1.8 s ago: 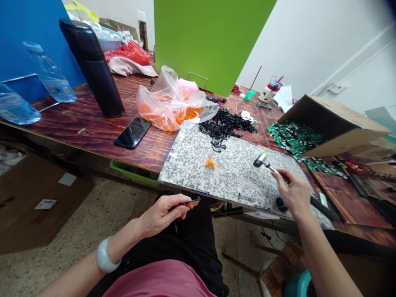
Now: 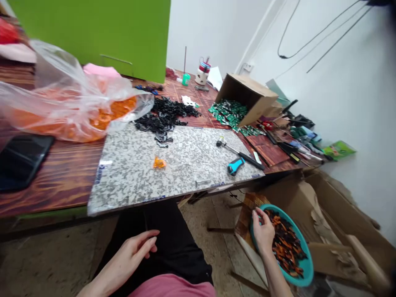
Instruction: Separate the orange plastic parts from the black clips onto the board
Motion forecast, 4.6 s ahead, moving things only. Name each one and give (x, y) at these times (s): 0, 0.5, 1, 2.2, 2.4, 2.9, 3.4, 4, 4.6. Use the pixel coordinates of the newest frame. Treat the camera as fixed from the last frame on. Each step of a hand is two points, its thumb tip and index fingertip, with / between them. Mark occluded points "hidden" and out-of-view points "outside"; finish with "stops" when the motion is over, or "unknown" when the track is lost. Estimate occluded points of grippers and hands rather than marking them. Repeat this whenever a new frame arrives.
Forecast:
black plastic clip: hidden hidden (156, 138) (146, 189) (144, 189) (142, 189) (137, 189) stops
left hand: (157, 236)/(162, 233) (154, 237)/(162, 231) (143, 234)/(152, 224) (152, 193)/(147, 208) (144, 192)/(143, 212) (139, 191)/(152, 181) (134, 194)/(145, 177) (135, 197)/(147, 183) (138, 190)/(153, 185)
right hand: (257, 211)/(256, 210) (166, 160)/(166, 160) (160, 142)/(157, 138) (140, 194)/(143, 192) (189, 159)/(189, 161) (184, 167)/(185, 170) (145, 200)/(143, 205) (143, 203)/(141, 209) (143, 202)/(142, 209)

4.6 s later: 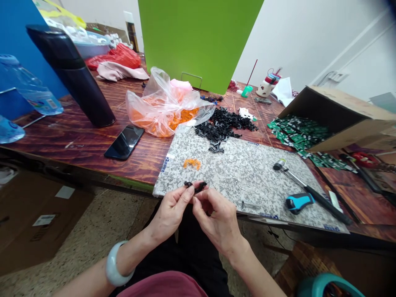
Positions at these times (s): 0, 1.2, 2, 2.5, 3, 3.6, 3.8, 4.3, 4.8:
black plastic clip: (196, 187) (195, 202) (194, 198) (193, 198) (195, 198) (194, 198) (194, 199) (197, 187) (198, 197)
left hand: (198, 188)/(207, 187) (194, 209)/(190, 230) (193, 194)/(195, 209) (193, 199)/(194, 216) (195, 197)/(196, 216) (193, 197)/(195, 213) (194, 197)/(194, 214) (194, 195)/(198, 192) (196, 199)/(200, 210)
right hand: (198, 200)/(195, 206) (198, 215)/(204, 211) (199, 205)/(202, 197) (196, 204)/(199, 204) (198, 206)/(200, 202) (198, 204)/(198, 201) (199, 203)/(198, 200) (203, 195)/(200, 195) (204, 196)/(200, 192)

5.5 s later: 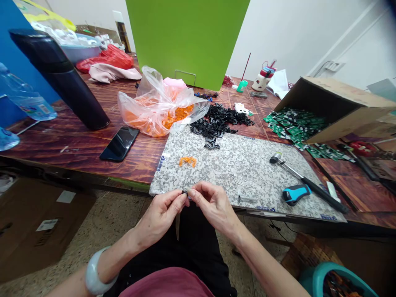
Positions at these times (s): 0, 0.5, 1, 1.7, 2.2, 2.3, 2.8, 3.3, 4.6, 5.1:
black plastic clip: (186, 192) (176, 185) (177, 184) (184, 186) (188, 190) (188, 191) (188, 196) (187, 198) (220, 206) (308, 259)
curved orange plastic part: (184, 160) (182, 160) (207, 168) (208, 183) (190, 193) (190, 194) (188, 200) (188, 202) (225, 211) (310, 261)
left hand: (187, 197)/(187, 209) (172, 184)/(179, 196) (174, 185)/(181, 193) (180, 189)/(186, 196) (185, 192)/(191, 204) (186, 195)/(192, 207) (184, 202)/(190, 213) (186, 207)/(189, 219) (215, 213)/(218, 219) unknown
right hand: (190, 191)/(190, 204) (184, 160)/(185, 158) (205, 170)/(205, 167) (211, 178)/(208, 178) (200, 193)/(196, 191) (200, 194)/(196, 191) (199, 201)/(194, 200) (199, 205)/(193, 203) (230, 216)/(226, 211) (311, 260)/(307, 259)

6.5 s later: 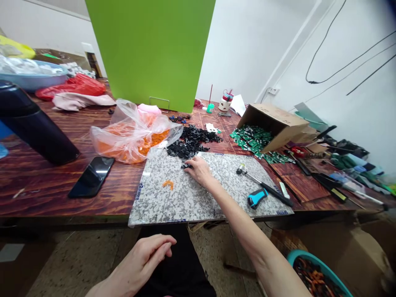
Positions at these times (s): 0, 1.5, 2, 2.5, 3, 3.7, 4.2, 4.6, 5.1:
black plastic clip: (186, 166) (169, 196) (172, 197) (172, 199) (172, 199) (170, 199) (169, 204) (168, 210) (167, 212)
left hand: (170, 245)/(178, 245) (168, 197)/(174, 195) (169, 201)/(178, 197) (169, 202)/(179, 205) (170, 202)/(178, 210) (169, 201)/(176, 200) (168, 207)/(174, 214) (168, 214)/(170, 229) (163, 212)/(166, 224)
right hand: (186, 169)/(185, 165) (213, 186)/(214, 188) (176, 208)/(174, 213) (176, 209)/(174, 215) (173, 211)/(172, 218) (171, 209)/(172, 214) (172, 209)/(176, 208) (174, 215)/(174, 212) (168, 220)/(174, 210)

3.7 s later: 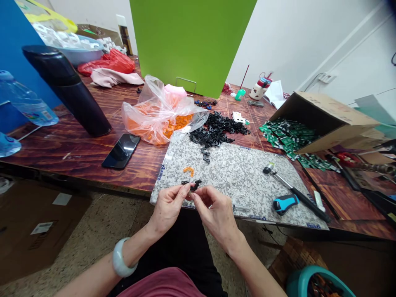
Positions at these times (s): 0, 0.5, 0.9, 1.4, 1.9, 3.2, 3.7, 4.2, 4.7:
black plastic clip: (192, 186) (191, 190) (188, 196) (187, 197) (187, 196) (194, 187) (192, 192) (193, 191) (191, 188)
left hand: (191, 187)/(197, 188) (190, 193)/(195, 200) (189, 200)/(189, 214) (184, 197)/(186, 208) (185, 194)/(189, 199) (194, 192)/(198, 198) (195, 196)/(194, 210) (192, 192)/(193, 203) (190, 190)/(191, 201)
right hand: (193, 195)/(193, 200) (193, 196)/(197, 196) (194, 201)/(194, 199) (188, 205)/(195, 197) (191, 203)/(192, 194) (204, 185)/(200, 182) (196, 190)/(194, 192) (200, 184)/(195, 194) (193, 188)/(199, 198)

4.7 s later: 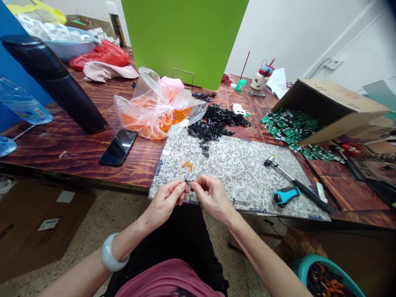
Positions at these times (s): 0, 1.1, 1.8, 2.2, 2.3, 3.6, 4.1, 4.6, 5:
curved orange plastic part: (188, 164) (191, 172) (193, 179) (187, 181) (184, 182) (185, 187) (187, 195) (186, 199) (185, 200)
black plastic clip: (188, 183) (177, 178) (177, 179) (180, 177) (181, 178) (186, 183) (187, 191) (189, 196) (188, 197)
left hand: (188, 185)/(189, 196) (170, 174)/(179, 184) (169, 174)/(178, 185) (176, 178)/(183, 188) (178, 180)/(183, 191) (184, 193)/(184, 202) (186, 199)/(188, 206) (184, 203)/(184, 214) (183, 204)/(182, 216)
right hand: (190, 183)/(197, 193) (194, 176)/(195, 177) (195, 174)/(194, 176) (195, 181)/(194, 180) (193, 183)/(191, 182) (189, 190)/(187, 181) (190, 195)/(187, 194) (190, 200)/(189, 203) (189, 200)/(188, 203)

